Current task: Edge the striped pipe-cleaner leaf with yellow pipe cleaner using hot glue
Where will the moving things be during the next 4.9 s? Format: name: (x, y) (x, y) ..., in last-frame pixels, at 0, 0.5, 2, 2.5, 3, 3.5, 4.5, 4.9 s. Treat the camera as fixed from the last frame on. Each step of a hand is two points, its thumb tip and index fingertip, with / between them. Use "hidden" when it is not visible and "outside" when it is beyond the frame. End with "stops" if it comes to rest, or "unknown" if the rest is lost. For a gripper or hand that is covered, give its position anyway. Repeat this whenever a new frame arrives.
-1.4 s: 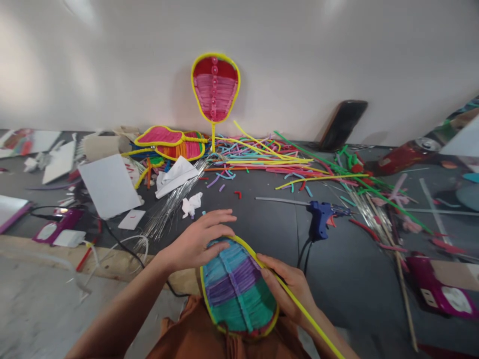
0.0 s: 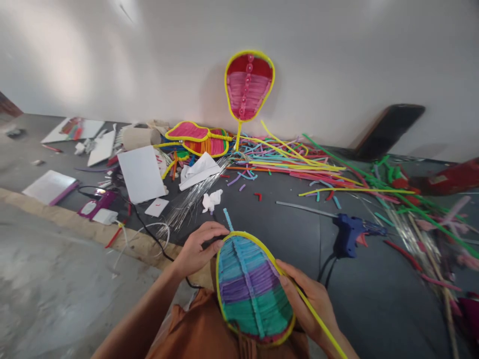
blue, purple and green striped pipe-cleaner leaf: (251, 287) (251, 289) (252, 294) (252, 285) (255, 274) (273, 259) (246, 247) (247, 249)
long yellow pipe cleaner: (305, 301) (306, 302) (309, 314) (320, 292) (314, 285) (342, 287) (272, 279) (265, 282)
left hand: (222, 240)/(230, 234) (224, 243)/(230, 236) (269, 260)/(270, 261) (268, 249)/(266, 255) (261, 234)/(263, 241) (262, 225)/(272, 233) (233, 242)/(233, 226) (234, 251)/(238, 250)
right hand: (281, 276)/(274, 261) (280, 276)/(273, 261) (277, 278)/(266, 260) (284, 267)/(273, 256) (287, 265)/(275, 251) (308, 264)/(298, 255) (282, 288)/(274, 282) (279, 292)/(268, 287)

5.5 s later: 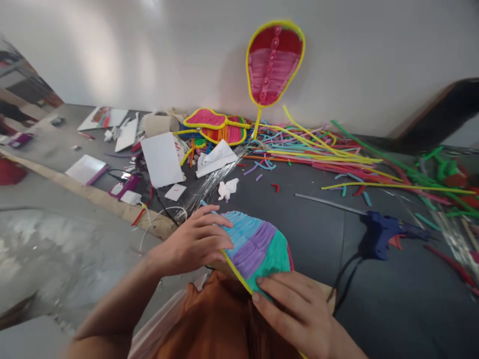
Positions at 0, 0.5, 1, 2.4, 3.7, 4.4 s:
blue, purple and green striped pipe-cleaner leaf: (253, 248) (250, 251) (262, 258) (286, 243) (278, 259) (277, 255)
long yellow pipe cleaner: (251, 292) (245, 294) (320, 284) (346, 241) (349, 282) (346, 277)
blue hot glue gun: (383, 232) (383, 232) (383, 232) (383, 232) (398, 232) (418, 247)
left hand: (227, 253)/(231, 250) (216, 257)/(218, 247) (245, 233)/(257, 236) (284, 215)/(284, 216) (280, 233)/(282, 233) (276, 228)/(281, 228)
right hand: (268, 305)/(256, 300) (257, 303)/(246, 298) (294, 264)/(281, 264) (385, 249)/(392, 253) (384, 239)/(404, 230) (385, 258)/(376, 249)

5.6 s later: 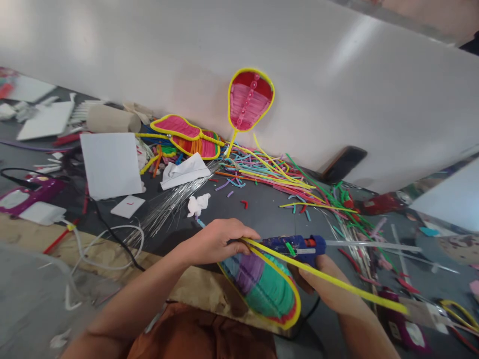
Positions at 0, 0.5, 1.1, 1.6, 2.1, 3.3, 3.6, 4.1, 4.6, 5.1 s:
blue, purple and green striped pipe-cleaner leaf: (253, 276) (254, 275) (253, 276) (254, 277) (252, 278) (255, 283) (258, 286) (258, 286) (260, 285) (262, 284)
long yellow pipe cleaner: (316, 272) (317, 271) (312, 268) (313, 269) (314, 276) (308, 290) (313, 298) (314, 302) (310, 293) (313, 290)
blue hot glue gun: (292, 249) (301, 251) (321, 244) (315, 243) stops
left hand: (250, 248)/(259, 243) (248, 247)/(254, 241) (247, 248)/(252, 243) (244, 247)/(252, 242) (246, 249)/(251, 244) (244, 243)/(250, 242) (254, 255)/(261, 252) (260, 264)/(261, 255) (257, 260)/(259, 254) (254, 243)/(252, 234)
right hand: (298, 263)/(303, 277) (302, 265)/(300, 272) (322, 251)/(323, 239) (283, 273)/(272, 249) (281, 264)/(272, 261) (291, 277)/(281, 271) (289, 278)/(278, 271) (286, 281)/(277, 274) (290, 281)/(280, 273) (291, 276)/(282, 269)

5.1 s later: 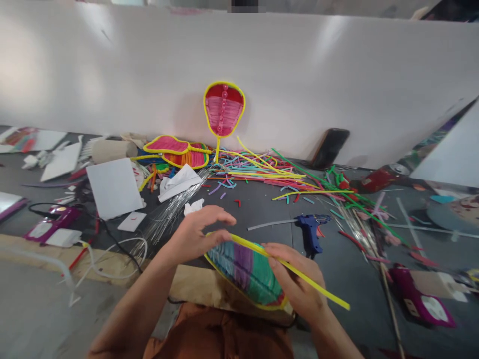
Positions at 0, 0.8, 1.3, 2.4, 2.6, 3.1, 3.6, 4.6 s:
long yellow pipe cleaner: (290, 267) (293, 270) (293, 268) (290, 267) (291, 264) (297, 262) (292, 248) (291, 298)
blue hot glue gun: (309, 230) (309, 230) (309, 230) (309, 230) (309, 230) (309, 230) (309, 230) (339, 266)
left hand: (233, 233)/(233, 226) (253, 254)/(257, 242) (251, 242)/(254, 245) (247, 245)/(253, 247) (247, 244)/(253, 245) (249, 244)/(254, 247) (251, 236)/(255, 237) (237, 244)/(247, 254)
right hand: (273, 260)/(263, 254) (273, 259)/(263, 255) (276, 260)/(268, 255) (272, 259)/(265, 254) (275, 258)/(267, 254) (276, 255)/(269, 249) (297, 246)/(293, 231) (346, 275)/(318, 271)

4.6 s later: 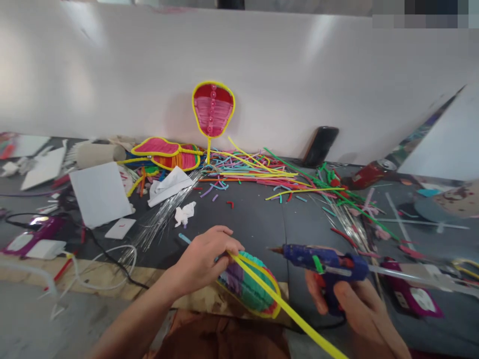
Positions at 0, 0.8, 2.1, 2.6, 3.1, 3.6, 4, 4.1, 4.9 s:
long yellow pipe cleaner: (281, 302) (278, 313) (293, 286) (296, 277) (294, 279) (284, 278) (282, 274) stops
blue hot glue gun: (328, 266) (300, 271) (311, 236) (307, 240) stops
left hand: (227, 248)/(236, 258) (227, 257)/(239, 267) (232, 250)/(244, 252) (238, 253)/(246, 251) (243, 253)/(247, 252) (241, 248)/(246, 246) (242, 249)/(247, 245) (248, 257)/(251, 245) (252, 254)/(248, 257)
right hand: (334, 276)/(309, 272) (303, 291)/(281, 268) (315, 242)/(311, 226) (271, 272)/(257, 264) (273, 270)/(258, 264) (271, 271)/(262, 261) (270, 268)/(261, 261) (268, 270)/(258, 262) (268, 265)/(258, 261)

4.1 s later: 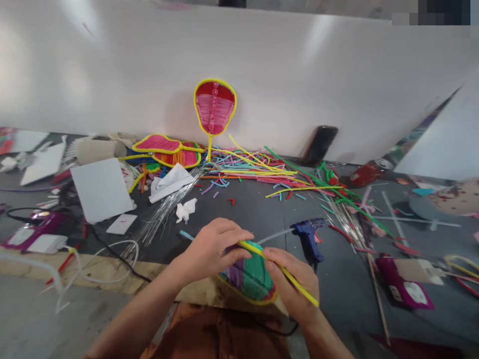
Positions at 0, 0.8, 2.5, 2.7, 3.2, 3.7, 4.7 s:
blue, purple and green striped pipe-cleaner leaf: (239, 269) (238, 269) (239, 262) (245, 265) (246, 263) (248, 262) (245, 270)
long yellow pipe cleaner: (283, 270) (281, 267) (280, 238) (261, 243) stops
left hand: (250, 250)/(252, 239) (253, 248)/(249, 250) (233, 238)/(239, 237) (239, 242)/(246, 241) (235, 240)/(249, 237) (239, 238)/(248, 237) (250, 252)/(257, 233)

